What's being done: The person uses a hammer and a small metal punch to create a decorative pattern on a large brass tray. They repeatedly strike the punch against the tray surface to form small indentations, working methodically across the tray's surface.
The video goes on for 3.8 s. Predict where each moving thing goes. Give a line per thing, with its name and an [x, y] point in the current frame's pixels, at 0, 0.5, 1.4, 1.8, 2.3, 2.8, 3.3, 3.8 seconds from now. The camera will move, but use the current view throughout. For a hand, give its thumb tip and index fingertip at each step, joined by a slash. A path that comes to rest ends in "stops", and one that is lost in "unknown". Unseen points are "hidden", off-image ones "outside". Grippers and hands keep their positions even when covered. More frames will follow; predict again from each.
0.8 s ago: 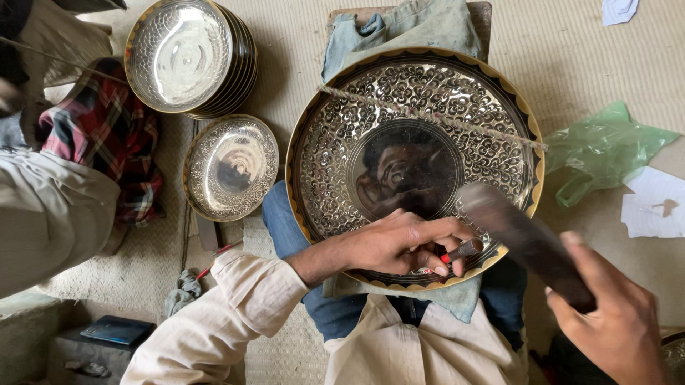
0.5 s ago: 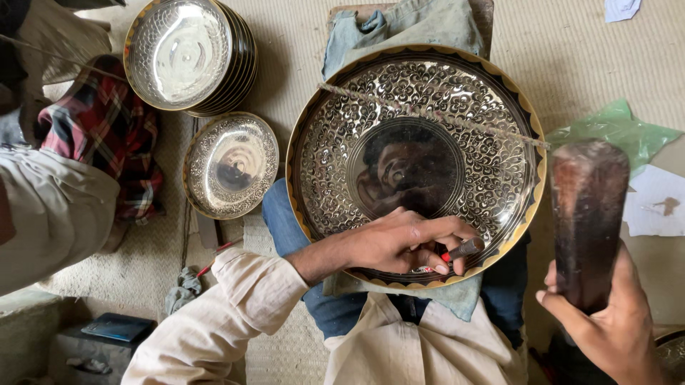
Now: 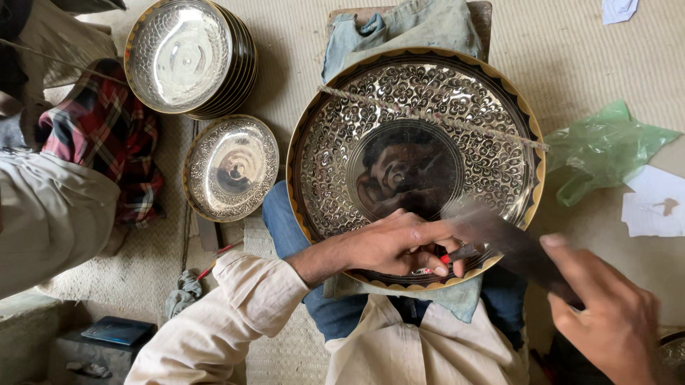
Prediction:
dark wooden mallet stick: [516, 251] [526, 250] [605, 236] [548, 220] [517, 215] [533, 205] [491, 229] [516, 217]
small metal punch with red band: [459, 253] [460, 254] [437, 243] [435, 231] [436, 233] [437, 235] stops
left hand: [426, 265]/[481, 235] [426, 266]/[480, 242] [430, 261]/[450, 227] [429, 255]/[445, 219] [430, 253]/[446, 215] [427, 253]/[446, 221] [425, 253]/[450, 221] [430, 255]/[453, 222]
right hand: [549, 293]/[579, 239] [547, 294]/[556, 245] [547, 275]/[584, 257] [537, 272]/[566, 217] [538, 263]/[545, 199] [529, 266]/[539, 195] [537, 272]/[533, 207] [537, 267]/[546, 200]

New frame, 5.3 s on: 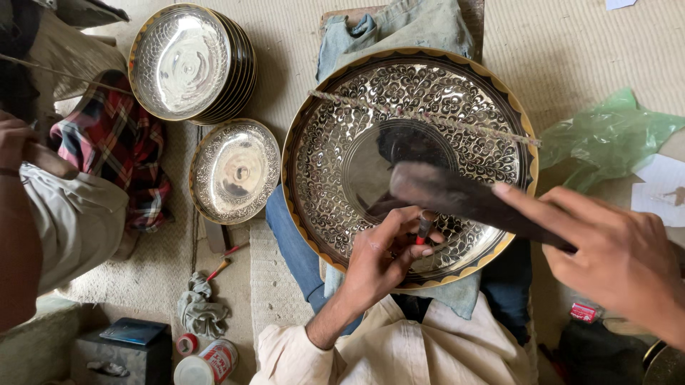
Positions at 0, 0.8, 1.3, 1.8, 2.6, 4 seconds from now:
dark wooden mallet stick: [482, 203] [487, 185] [486, 203] [510, 182] [505, 199] [472, 213]
small metal punch with red band: [423, 230] [420, 223] [420, 226] [422, 224] [407, 224] [416, 232]
left hand: [424, 244]/[425, 212] [425, 241]/[421, 216] [423, 240]/[422, 210] [424, 241]/[425, 212] [412, 240]/[406, 210] [415, 243]/[419, 216]
right hand: [545, 244]/[508, 187] [540, 231]/[519, 157] [556, 237]/[507, 175] [551, 246]/[513, 171] [558, 238]/[538, 178] [541, 244]/[505, 182]

